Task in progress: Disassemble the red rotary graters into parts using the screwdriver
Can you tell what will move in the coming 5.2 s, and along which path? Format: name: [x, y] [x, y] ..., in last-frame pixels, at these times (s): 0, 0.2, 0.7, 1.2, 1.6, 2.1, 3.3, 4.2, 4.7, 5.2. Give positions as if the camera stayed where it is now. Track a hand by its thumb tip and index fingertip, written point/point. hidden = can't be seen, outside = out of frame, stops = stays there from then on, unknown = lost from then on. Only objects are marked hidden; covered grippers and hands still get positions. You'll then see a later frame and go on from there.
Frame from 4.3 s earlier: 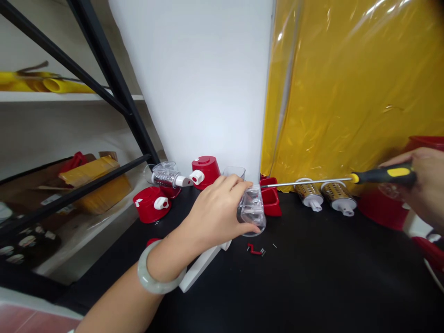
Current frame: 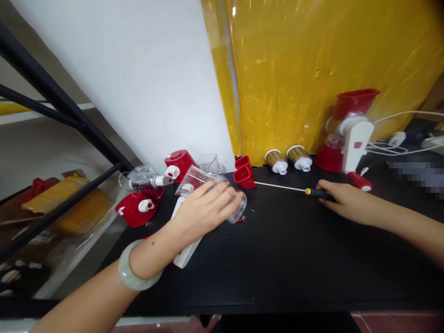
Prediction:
black and yellow screwdriver: [304, 191] [300, 192] [300, 191] [296, 169] [284, 163] [285, 176] [287, 177] [276, 186] [273, 193] [273, 196]
clear plastic grater housing: [214, 192] [206, 184] [208, 190] [210, 181] [210, 178] [215, 187] [217, 184] [207, 184] [204, 184] [202, 185]
left hand: [223, 200]/[239, 194] [221, 193]/[235, 187] [217, 196]/[231, 184] [227, 191]/[219, 163] [226, 188]/[218, 157] [228, 197]/[226, 167] [231, 197]/[230, 168] [221, 193]/[224, 167] [218, 192]/[224, 169] [216, 191]/[225, 171]
right hand: [322, 200]/[319, 198] [317, 199]/[316, 198] [309, 199]/[316, 198] [305, 169]/[307, 166] [293, 165]/[296, 160] [295, 182]/[297, 171] [311, 158]/[298, 166] [290, 190]/[283, 178] [284, 198]/[274, 192] [284, 200]/[273, 189]

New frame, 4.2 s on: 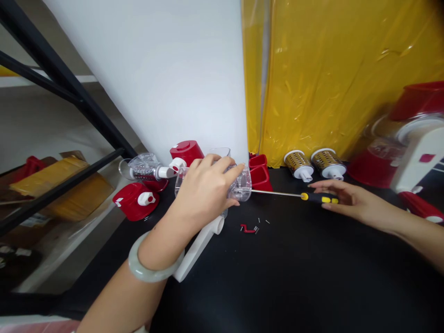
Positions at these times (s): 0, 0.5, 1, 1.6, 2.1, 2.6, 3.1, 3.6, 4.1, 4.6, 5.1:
black and yellow screwdriver: [300, 196] [296, 204] [296, 208] [300, 208] [317, 203] [341, 234] [343, 231] [338, 231] [340, 232] [312, 190] [313, 203]
clear plastic grater housing: [219, 185] [214, 185] [213, 186] [216, 188] [229, 201] [239, 244] [231, 266] [231, 242] [231, 240] [220, 176] [219, 196]
left hand: [234, 198]/[242, 168] [230, 196]/[242, 170] [228, 195]/[243, 172] [231, 200]/[244, 174] [244, 221]/[248, 181] [267, 279]/[259, 221] [218, 305]/[196, 284] [234, 285]/[225, 257] [237, 260]/[217, 239] [230, 181]/[209, 171] [224, 194]/[212, 187]
right hand: [320, 205]/[311, 187] [311, 213]/[296, 202] [311, 217]/[296, 199] [314, 219]/[300, 204] [329, 212]/[323, 206] [358, 248]/[349, 237] [360, 243]/[349, 233] [354, 245]/[343, 231] [355, 247]/[344, 235] [319, 207]/[310, 192] [318, 212]/[320, 204]

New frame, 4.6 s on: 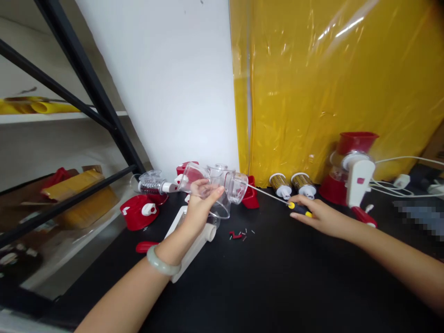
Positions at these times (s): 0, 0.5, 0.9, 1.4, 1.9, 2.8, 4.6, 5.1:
black and yellow screwdriver: [287, 203] [290, 215] [286, 216] [283, 217] [285, 221] [286, 223] hidden hidden
clear plastic grater housing: [216, 187] [214, 204] [212, 200] stops
left hand: [222, 189]/[208, 184] [218, 200]/[209, 198] [217, 198]/[208, 197] [215, 196]/[208, 196] [219, 200]/[206, 197] stops
right hand: [291, 216]/[287, 206] [293, 223]/[295, 216] [293, 227]/[293, 221] [296, 227]/[289, 221] [292, 228]/[286, 221] [292, 229]/[288, 231] unknown

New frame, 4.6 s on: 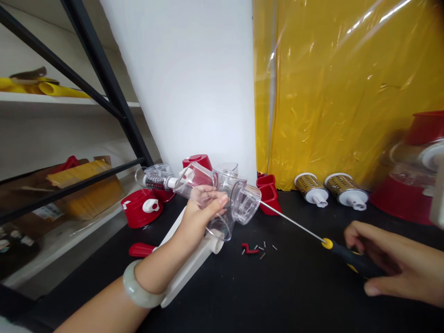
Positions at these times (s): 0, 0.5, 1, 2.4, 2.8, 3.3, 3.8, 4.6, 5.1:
black and yellow screwdriver: hidden hidden [323, 243] [287, 218] [290, 218] [317, 183] [325, 187] [323, 190] [314, 203]
clear plastic grater housing: [219, 197] [221, 197] [218, 192] [210, 151] [208, 152] [219, 154] [257, 176] [260, 183] [266, 188]
left hand: [226, 196]/[214, 191] [228, 198]/[214, 190] [226, 193]/[213, 187] [218, 158]/[204, 144] [216, 158]/[204, 143] [227, 163]/[215, 149] [271, 188]/[249, 166] [273, 192]/[250, 170] [275, 208]/[256, 173]

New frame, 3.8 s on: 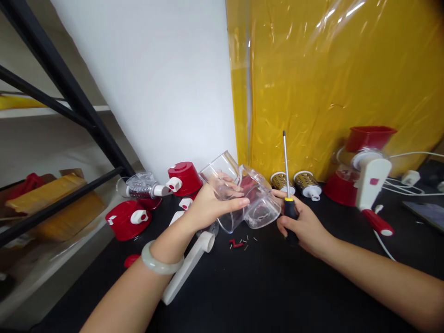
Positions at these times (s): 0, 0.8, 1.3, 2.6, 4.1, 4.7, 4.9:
black and yellow screwdriver: [289, 195] [287, 198] [281, 210] [280, 213] [271, 214] [270, 216] [267, 219]
clear plastic grater housing: [239, 193] [242, 196] [246, 201] [250, 204] [194, 169] [197, 174] [196, 174]
left hand: [249, 204]/[232, 183] [251, 207]/[233, 186] [253, 220]/[238, 188] [254, 222]/[241, 192] [201, 167]/[192, 165] [206, 173]/[195, 166] [207, 176]/[193, 167]
right hand: [274, 217]/[267, 192] [276, 216]/[266, 197] [293, 212]/[264, 213] [299, 218]/[266, 213] [269, 219]/[267, 226] [266, 222]/[264, 226] [262, 226]/[261, 227]

